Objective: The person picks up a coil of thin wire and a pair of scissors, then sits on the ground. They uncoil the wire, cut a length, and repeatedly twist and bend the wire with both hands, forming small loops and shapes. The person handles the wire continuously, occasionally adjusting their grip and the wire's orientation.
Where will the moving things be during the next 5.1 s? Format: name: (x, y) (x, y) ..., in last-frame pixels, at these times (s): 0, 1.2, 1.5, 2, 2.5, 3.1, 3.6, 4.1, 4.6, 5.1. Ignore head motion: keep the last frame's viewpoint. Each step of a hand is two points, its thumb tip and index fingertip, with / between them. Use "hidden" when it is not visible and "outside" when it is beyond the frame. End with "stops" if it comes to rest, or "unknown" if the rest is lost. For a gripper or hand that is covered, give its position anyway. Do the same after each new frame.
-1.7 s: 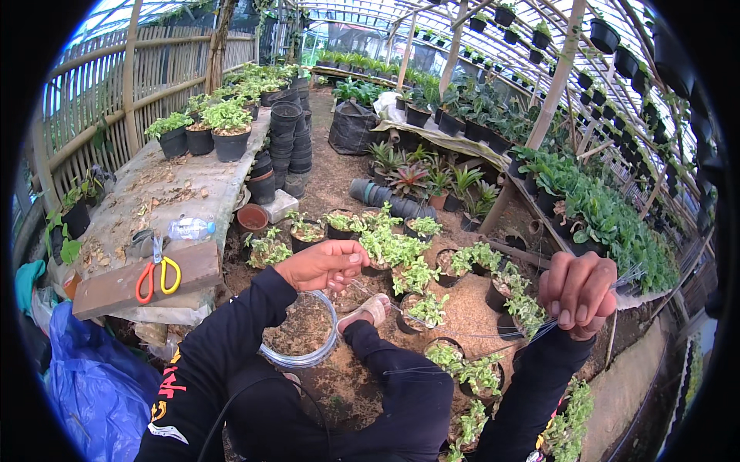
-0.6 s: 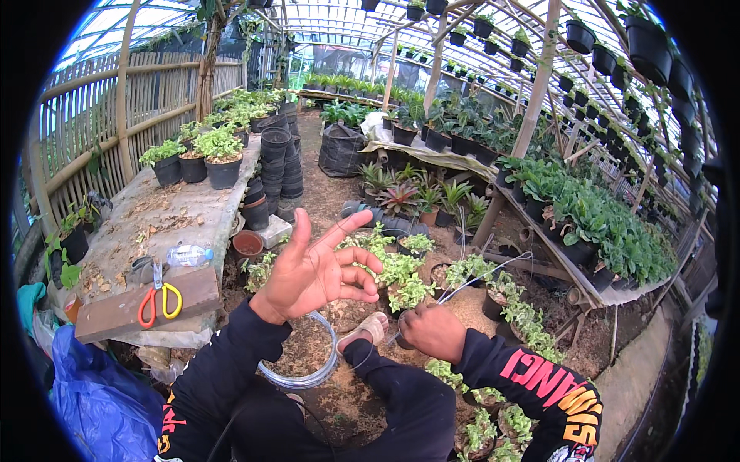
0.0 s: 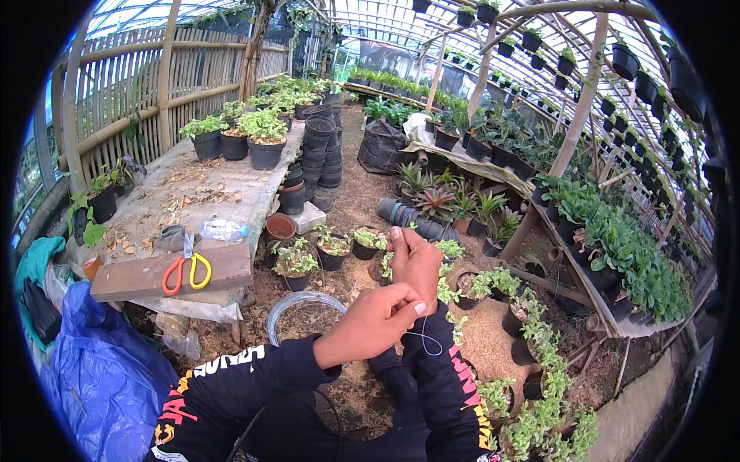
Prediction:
folded bundle of thin silver wire: (414, 283) (394, 239) (322, 165) (327, 163) (331, 173) (305, 187) (294, 185) (333, 240) (367, 280) (280, 196)
left hand: (420, 306)/(414, 305) (391, 233)/(395, 233) (320, 172)/(329, 181) (323, 172)/(333, 179) (321, 185)/(331, 192) (305, 198)/(316, 197) (288, 188)/(301, 187) (353, 261)/(360, 269) (368, 285)/(373, 286) (248, 144)/(257, 146)
right hand: (400, 233)/(397, 244) (407, 218)/(389, 201) (424, 283)/(401, 255) (445, 290)/(445, 279) (476, 295)/(468, 261) (474, 292)/(463, 260) (473, 287)/(470, 277) (442, 261)/(456, 269) (459, 240)/(460, 241) (441, 318)/(434, 319)

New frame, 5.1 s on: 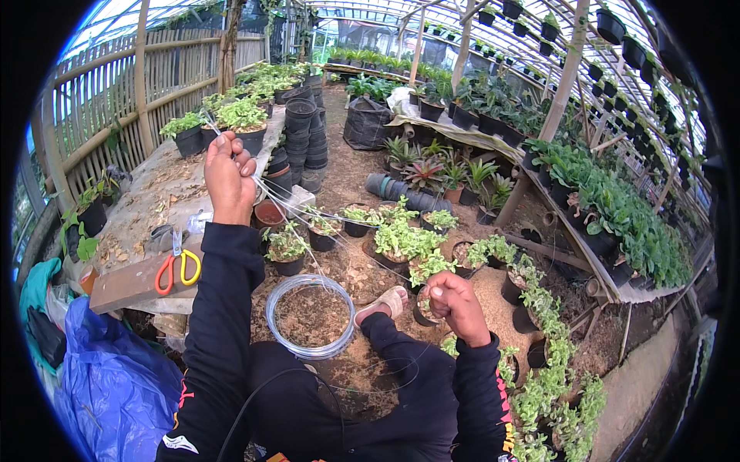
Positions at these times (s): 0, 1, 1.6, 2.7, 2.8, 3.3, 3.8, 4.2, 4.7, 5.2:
folded bundle of thin silver wire: (257, 181) (377, 200) (288, 200) (215, 350) (227, 333) (359, 225) (375, 197) (390, 207) (379, 208) (356, 189)
left hand: (222, 134)/(231, 135) (370, 207)/(384, 222) (275, 162)/(289, 169) (299, 336)/(301, 312) (309, 314)/(316, 293) (345, 239)/(355, 235) (368, 213)/(381, 214) (378, 220)/(394, 226) (369, 220)/(385, 226) (353, 193)/(362, 200)
right hand: (433, 290)/(427, 292) (378, 183)/(369, 185) (311, 227)/(307, 219) (306, 324)/(316, 328) (325, 302)/(338, 307) (392, 213)/(401, 210) (403, 190)/(387, 186) (401, 197)/(385, 185) (391, 194)/(376, 196) (359, 176)/(356, 160)

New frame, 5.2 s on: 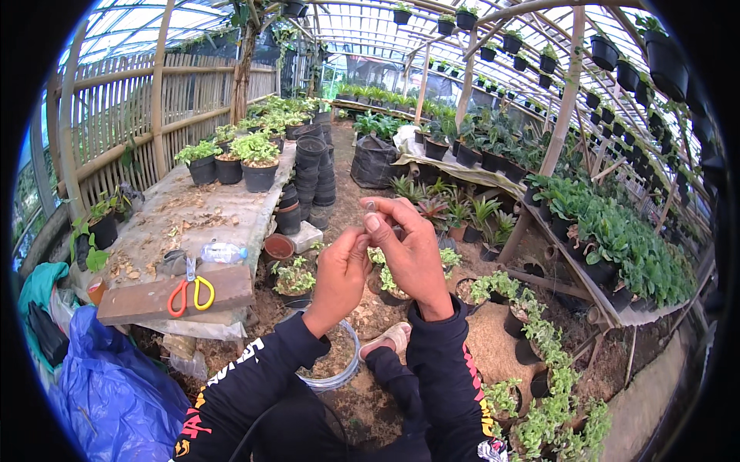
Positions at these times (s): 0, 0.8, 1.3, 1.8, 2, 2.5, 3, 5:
folded bundle of thin silver wire: (368, 231) (230, 370) (271, 347) (362, 266) (368, 248) (382, 250) (376, 271) (229, 355)
left hand: (365, 234)/(373, 241) (163, 345)/(176, 345) (321, 340)/(323, 317) (347, 278)/(353, 271) (354, 264)/(360, 257) (370, 259)/(381, 260) (378, 260)/(390, 266) unknown
right hand: (371, 220)/(368, 204) (318, 371)/(316, 374) (337, 323)/(340, 323) (395, 257)/(397, 249) (399, 237)/(402, 236) (393, 237)/(378, 225) (395, 242)/(387, 237) (300, 385)/(295, 377)

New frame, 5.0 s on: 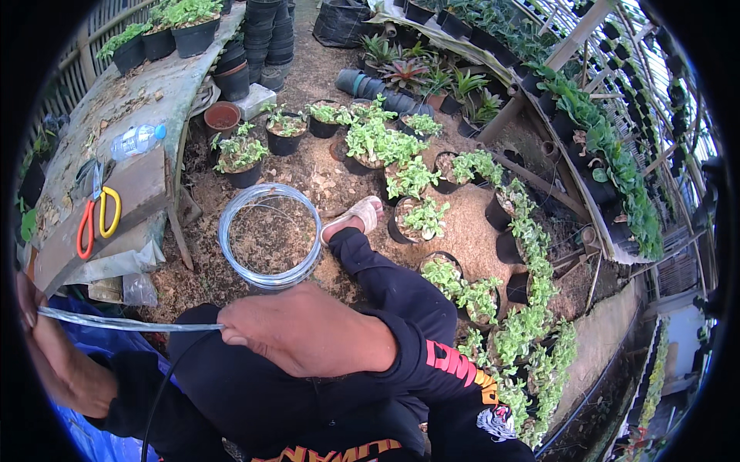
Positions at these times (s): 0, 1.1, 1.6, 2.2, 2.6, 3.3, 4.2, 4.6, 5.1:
folded bundle of thin silver wire: (129, 325) (343, 129) (365, 78) (354, 133) (339, 87) (121, 271) (315, 123) (322, 120) (329, 123)
right hand: (243, 342)/(232, 330) (417, 107)/(425, 91) (407, 78)/(399, 74) (372, 114)/(362, 96) (337, 72)/(318, 60) (254, 244)/(260, 246) (371, 115)/(380, 104) (347, 96)/(360, 97) (343, 105)/(326, 95)

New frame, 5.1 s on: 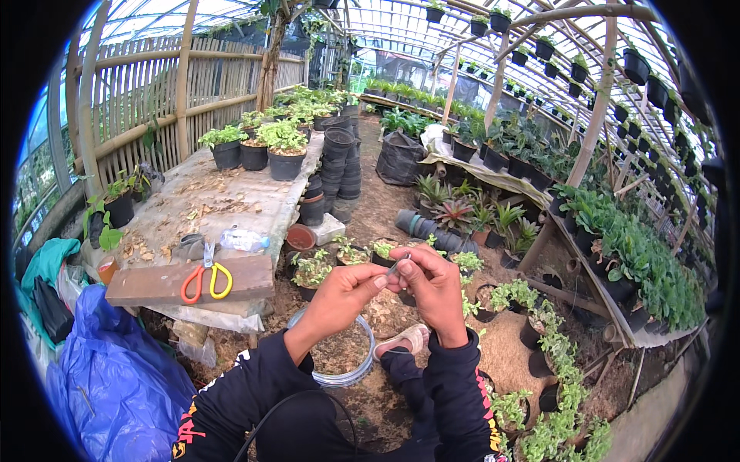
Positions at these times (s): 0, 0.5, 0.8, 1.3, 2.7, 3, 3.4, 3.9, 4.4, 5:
folded bundle of thin silver wire: (393, 269) (381, 255) (222, 312) (226, 356) (304, 287) (82, 274) (298, 304) (337, 293) (370, 271) (390, 264)
left hand: (385, 281)/(396, 279) (374, 265)/(387, 259) (157, 253)/(164, 238) (165, 339)/(174, 336) (275, 298)/(285, 291) (39, 260)/(41, 237) (282, 320)/(292, 318) (324, 304)/(331, 307) (363, 287)/(375, 286) (384, 277)/(396, 276)
right hand: (401, 261)/(392, 253) (381, 250)/(376, 232) (294, 364)/(287, 340) (330, 364)/(330, 364) (473, 264)/(492, 263) (575, 164)/(579, 185) (459, 264)/(465, 261) (367, 285)/(369, 279) (394, 258)/(376, 247) (404, 250)/(387, 243)

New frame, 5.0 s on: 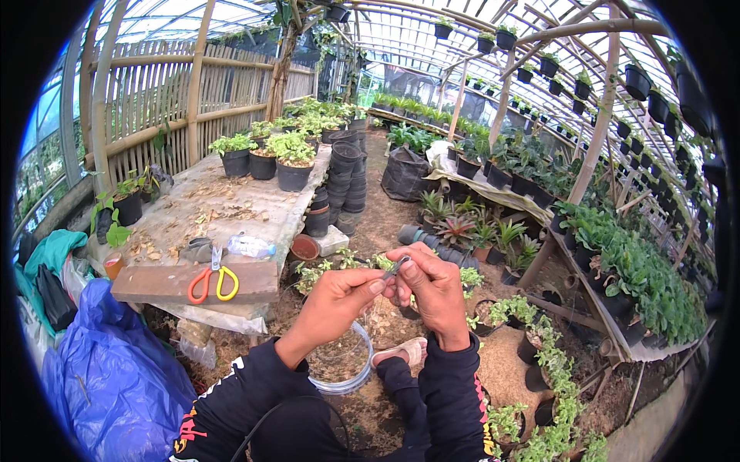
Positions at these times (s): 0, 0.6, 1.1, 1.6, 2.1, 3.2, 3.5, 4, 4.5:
folded bundle of thin silver wire: (390, 274) (355, 243) (235, 296) (279, 343) (386, 291) (395, 276) (391, 278) (231, 305) (253, 321)
left hand: (384, 285)/(395, 285) (354, 251)/(367, 249) (177, 241)/(183, 231) (251, 367)/(258, 368) (369, 303)/(380, 297) (383, 289)/(394, 282) (383, 284)/(394, 281) (172, 243)/(180, 234) (256, 351)/(258, 334)
right hand: (403, 260)/(388, 254) (355, 256)/(363, 228) (300, 339)/(297, 345) (363, 336)/(365, 345) (423, 294)/(425, 285) (405, 267)/(392, 263) (398, 263)/(390, 260) (290, 351)/(282, 333) (344, 327)/(337, 324)

